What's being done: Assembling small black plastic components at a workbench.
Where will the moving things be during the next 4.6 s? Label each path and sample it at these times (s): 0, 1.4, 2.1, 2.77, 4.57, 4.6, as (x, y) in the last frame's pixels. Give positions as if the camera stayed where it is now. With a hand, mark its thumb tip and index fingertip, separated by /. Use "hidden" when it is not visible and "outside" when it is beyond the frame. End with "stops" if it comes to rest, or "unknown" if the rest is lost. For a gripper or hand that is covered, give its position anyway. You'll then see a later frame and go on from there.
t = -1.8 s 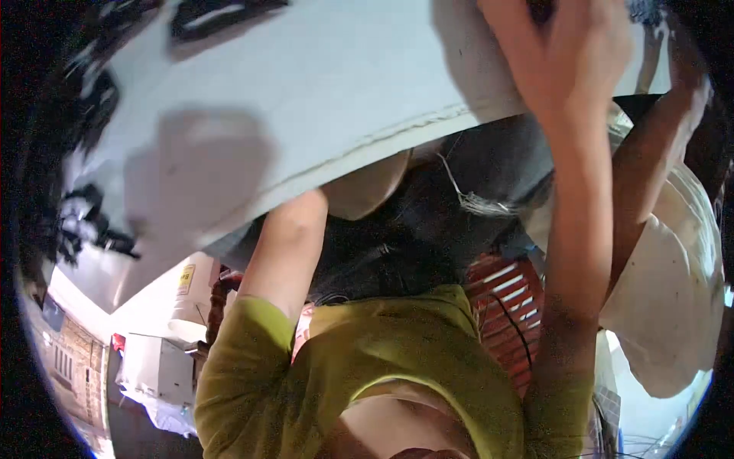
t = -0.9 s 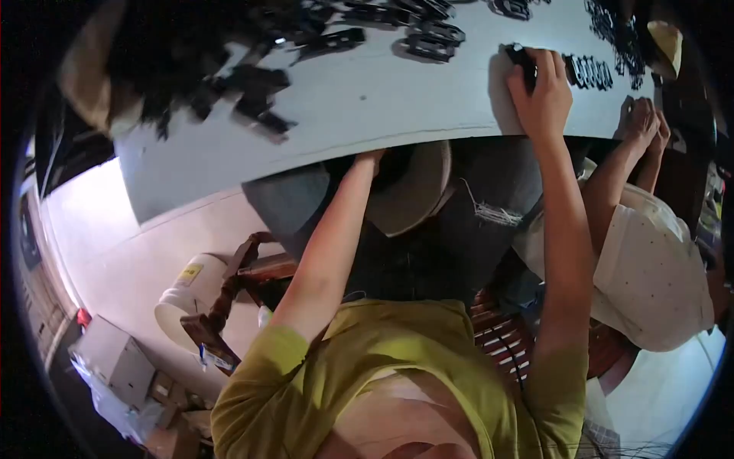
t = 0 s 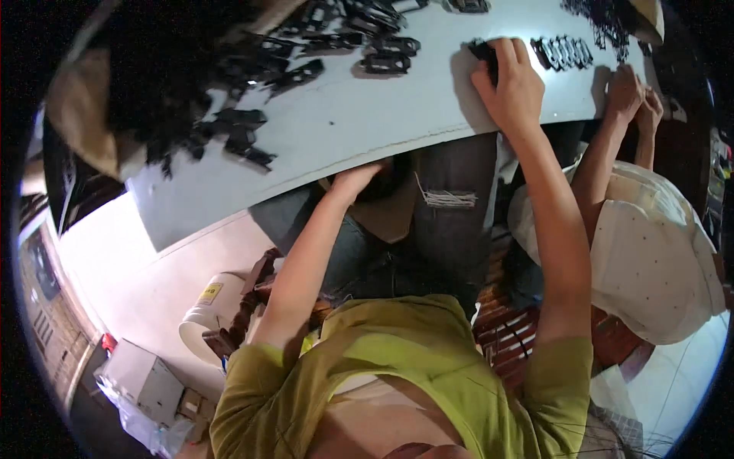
black plastic housing: (485, 55) (385, 203) hidden hidden hidden hidden
black slotted plastic housing: (385, 63) (385, 63) (389, 64) (338, 142) hidden hidden
black slotted plastic housing: (398, 46) (398, 46) (398, 46) (398, 46) (347, 144) (348, 145)
black forked plastic lever: (249, 154) (249, 154) (256, 155) (292, 159) hidden hidden
black forked plastic lever: hidden hidden hidden (250, 134) (296, 138) (296, 139)
left hand: (387, 159)/(371, 142) (365, 217)/(353, 181) (259, 160)/(248, 140) (298, 136)/(299, 132) (313, 135)/(303, 123) (312, 132)/(306, 123)
right hand: (483, 61)/(492, 45) (390, 225)/(397, 196) (407, 96)/(403, 68) (360, 154)/(341, 128) stops

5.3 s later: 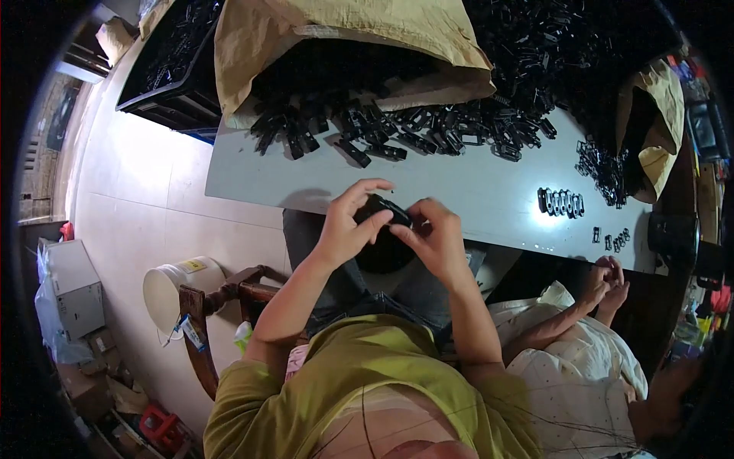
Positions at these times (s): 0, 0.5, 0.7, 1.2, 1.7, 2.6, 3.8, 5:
black forked plastic lever: hidden hidden hidden hidden hidden (357, 166) (367, 204) (379, 224)
black slotted plastic housing: hidden hidden hidden hidden hidden (435, 196) (417, 203) (417, 203)
black slotted plastic housing: hidden hidden hidden hidden hidden (468, 193) (477, 199) (399, 216)
left hand: (390, 214)/(390, 190) (360, 178)/(364, 161) (352, 178)/(355, 163) (355, 183)/(354, 168) (387, 166)/(390, 158) (427, 206)/(434, 188) (364, 211)/(364, 196) (391, 233)/(394, 206)
right hand: (395, 230)/(410, 216) (457, 157)/(460, 146) (461, 163)/(464, 150) (484, 139)/(489, 121) (442, 188)/(447, 170) (470, 192)/(466, 188) (474, 208)/(496, 189) (403, 238)/(401, 217)

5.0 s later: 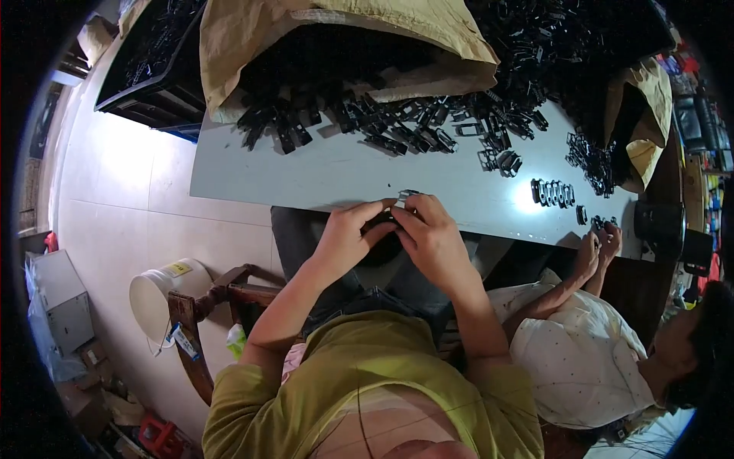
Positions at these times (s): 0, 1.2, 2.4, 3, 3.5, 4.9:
black slotted plastic housing: (409, 194) (409, 194) (401, 210) (400, 229) hidden hidden
black forked plastic lever: hidden (374, 172) (369, 209) (379, 225) hidden hidden
left hand: (389, 227)/(391, 200) (383, 177)/(375, 160) (379, 215)/(379, 198) (388, 232)/(394, 204) (382, 218)/(387, 208) (354, 128)/(361, 108)
right hand: (401, 233)/(400, 211) (457, 151)/(458, 134) (409, 220)/(408, 198) (393, 245)/(408, 231) (465, 148)/(474, 131) (426, 147)/(436, 136)

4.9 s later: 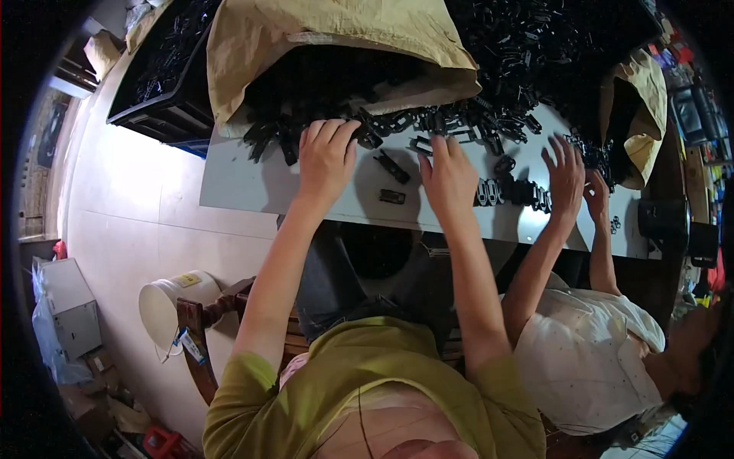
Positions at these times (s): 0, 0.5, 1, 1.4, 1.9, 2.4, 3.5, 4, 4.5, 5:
black slotted plastic housing: (392, 196) (392, 196) (392, 196) (392, 196) (392, 196) (392, 196) (392, 196) (389, 198) (369, 212) (376, 217)
black forked plastic lever: hidden (363, 201) (365, 222) (374, 217) (374, 210) (348, 205) hidden hidden hidden hidden
black slotted plastic housing: (422, 146) (435, 185) (433, 182) (433, 183) (398, 211) hidden hidden hidden hidden hidden
black forked plastic lever: hidden hidden hidden hidden hidden hidden (339, 127) (338, 204) (344, 213) (353, 218)
left hand: (351, 142)/(356, 122) (361, 197)/(358, 192) (364, 214)/(364, 213) (366, 212)/(372, 206) (383, 218)/(382, 194) (357, 190)/(356, 186) (351, 133)/(345, 114) (336, 207)/(333, 190) (353, 218)/(353, 199) (368, 225)/(370, 206)
right hand: (421, 157)/(429, 145) (460, 212)/(471, 201) (449, 195)/(456, 179) (430, 193)/(434, 175) (392, 226)/(391, 203) (442, 172)/(443, 156) (436, 199)/(440, 183) (397, 208)/(395, 191) (379, 222)/(374, 201) (387, 232)/(382, 211)

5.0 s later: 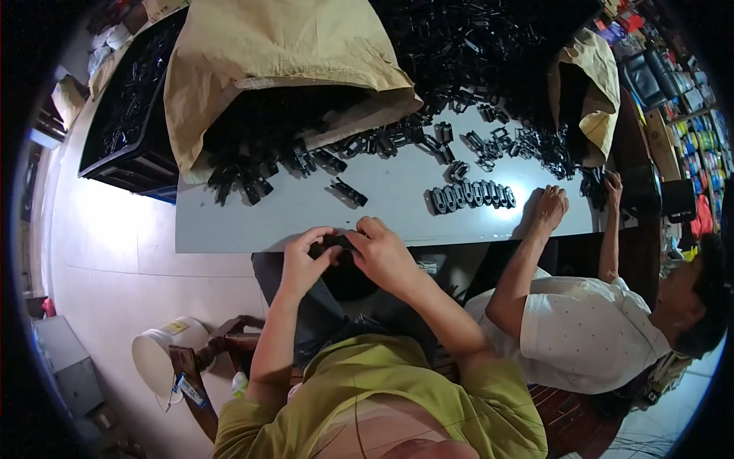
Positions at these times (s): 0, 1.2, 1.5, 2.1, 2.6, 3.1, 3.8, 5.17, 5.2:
black forked plastic lever: hidden hidden hidden (307, 189) (329, 233) (327, 238) (324, 235) hidden hidden
black slotted plastic housing: hidden hidden hidden hidden hidden (375, 213) (349, 230) hidden hidden
left hand: (336, 249)/(335, 231) (292, 169)/(298, 149) (300, 168)/(302, 151) (306, 191)/(307, 177) (324, 231)/(326, 222) (325, 235)/(328, 229) (330, 230)/(332, 222) (304, 184)/(309, 168) (304, 185)/(309, 169)
right hand: (356, 254)/(347, 234) (436, 179)/(433, 168) (447, 174)/(445, 167) (483, 160)/(484, 155) (373, 212)/(386, 208) (395, 210)/(385, 196) (359, 239)/(351, 220) (389, 198)/(388, 193) (384, 210)/(384, 206)

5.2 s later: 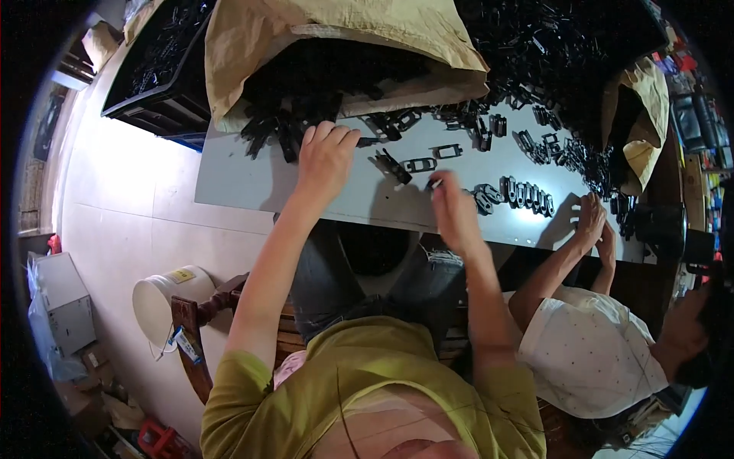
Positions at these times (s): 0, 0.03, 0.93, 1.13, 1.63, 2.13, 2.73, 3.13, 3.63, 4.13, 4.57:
black forked plastic lever: (362, 141) (365, 141) (368, 194) (375, 198) (389, 198) (382, 194) (384, 196) (377, 201) (364, 209) hidden hidden
black slotted plastic housing: (419, 165) (419, 165) (444, 174) hidden hidden hidden hidden hidden hidden hidden hidden
black slotted plastic housing: (434, 186) (427, 193) (431, 199) (434, 201) (421, 200) hidden hidden hidden hidden hidden hidden
black forked plastic lever: hidden hidden hidden hidden hidden hidden hidden hidden hidden (300, 140) (345, 184)
black plastic housing: hidden hidden hidden hidden hidden (467, 201) (467, 201) (467, 201) (467, 201) (440, 197) (425, 210)
left hand: (350, 147)/(359, 131) (351, 148)/(359, 133) (359, 197)/(360, 190) (368, 198)/(368, 192) (378, 200)/(379, 193) (382, 200)/(387, 187) (378, 197)/(380, 184) (374, 199)/(377, 185) (373, 201)/(372, 204) (299, 158)/(308, 138) (353, 183)/(347, 165)
right hand: (438, 179)/(437, 174) (430, 191)/(430, 187) (438, 180)/(444, 166) (434, 206)/(445, 194) (417, 209)/(425, 194) (400, 213)/(398, 195) (511, 103)/(516, 97) (387, 219)/(394, 220) (461, 203)/(480, 177) (438, 211)/(447, 185) (425, 223)/(432, 208)

